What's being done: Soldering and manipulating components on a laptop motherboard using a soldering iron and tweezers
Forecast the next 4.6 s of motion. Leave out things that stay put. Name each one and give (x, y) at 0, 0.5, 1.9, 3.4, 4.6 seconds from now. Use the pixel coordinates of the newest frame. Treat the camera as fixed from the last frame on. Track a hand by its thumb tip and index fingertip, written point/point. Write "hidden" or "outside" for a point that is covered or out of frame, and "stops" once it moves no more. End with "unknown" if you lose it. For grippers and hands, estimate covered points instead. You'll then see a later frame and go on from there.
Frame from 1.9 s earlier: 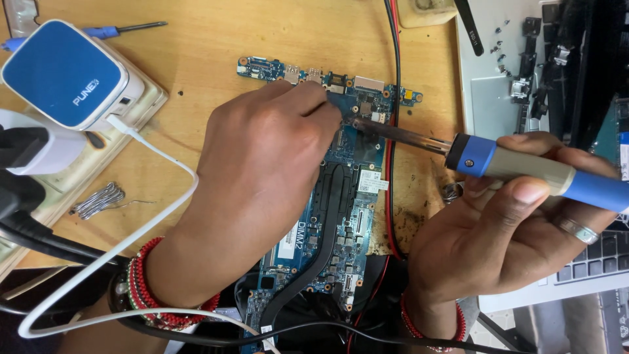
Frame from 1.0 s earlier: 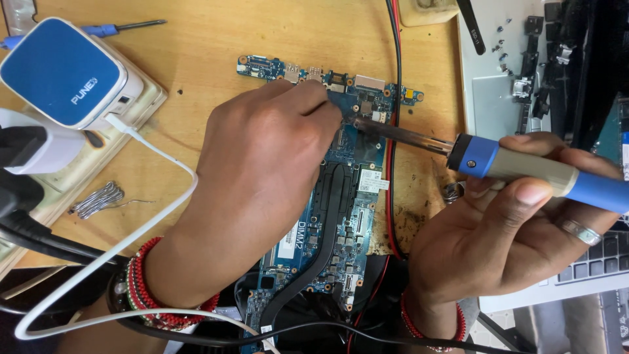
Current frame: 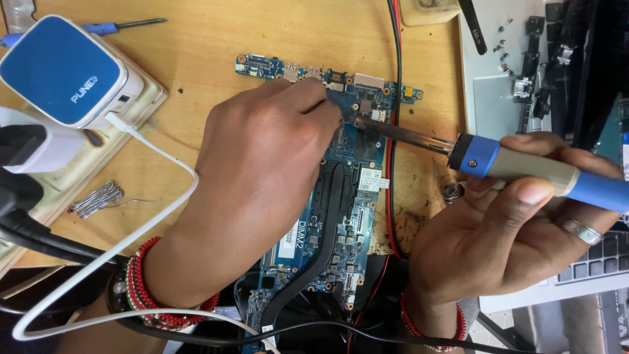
blue and grey soldering iron: (502, 163) (512, 164) (528, 172) (508, 176) (498, 173)
left hand: (310, 134)/(307, 149) (287, 135)/(305, 149) (295, 123)/(332, 122) (285, 139)/(319, 129) (280, 141)/(313, 138)
right hand: (541, 186)/(574, 164) (552, 190)/(587, 169) (561, 196)/(592, 172) (542, 202)/(571, 178) (534, 201)/(564, 175)

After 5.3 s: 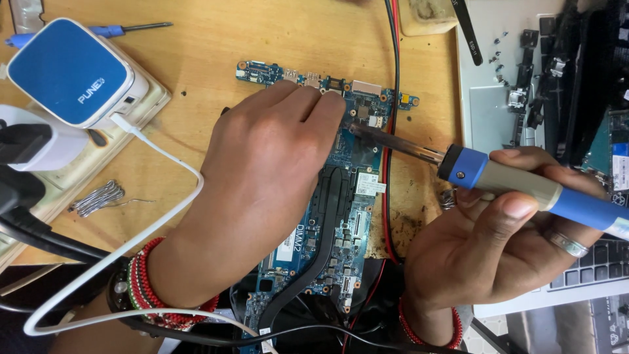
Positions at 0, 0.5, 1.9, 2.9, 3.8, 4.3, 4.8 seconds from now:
left hand: (289, 140)/(317, 136) (293, 137)/(317, 136) (295, 144)/(304, 152) (293, 141)/(308, 150) stops
right hand: (525, 204)/(565, 182) (526, 204)/(565, 182) (526, 202)/(555, 178) stops

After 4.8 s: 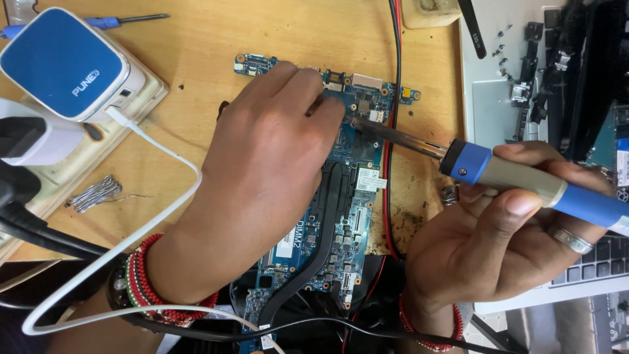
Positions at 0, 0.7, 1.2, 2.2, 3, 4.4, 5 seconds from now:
right hand: (530, 199)/(560, 174) (527, 195)/(560, 171) (524, 197)/(553, 175) (533, 205)/(566, 182) (525, 203)/(562, 186) (522, 207)/(554, 187) (525, 208)/(557, 187)

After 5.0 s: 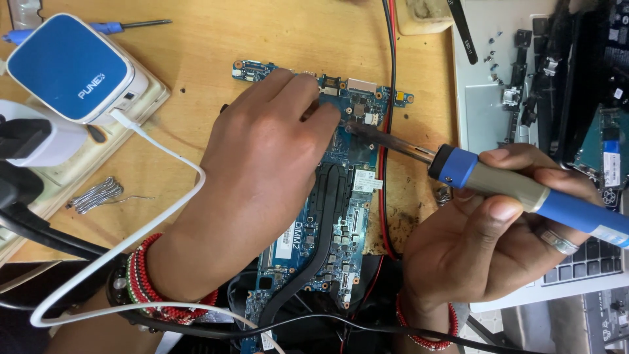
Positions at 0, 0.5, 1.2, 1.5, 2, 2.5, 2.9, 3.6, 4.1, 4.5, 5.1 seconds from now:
blue and grey soldering iron: (486, 179) (487, 178) (492, 177) (511, 182) (564, 203) outside (551, 218) (539, 202) (525, 189) (513, 196) outside
left hand: (285, 142)/(304, 148) (283, 140)/(305, 146) (282, 136)/(309, 143) (278, 143)/(312, 136) (300, 110)/(335, 104) (399, 145)/(430, 126) (255, 157)/(295, 100) (255, 180)/(251, 116) (253, 174)/(257, 162) (251, 181)/(254, 171) (249, 212)/(233, 162)
right hand: (513, 207)/(542, 188) (513, 206)/(545, 184) (521, 205)/(552, 183) (532, 211)/(559, 185) (588, 247)/(591, 215) outside (567, 256)/(606, 233) (556, 250)/(599, 234) (541, 241)/(580, 221) (530, 275)/(569, 236) outside

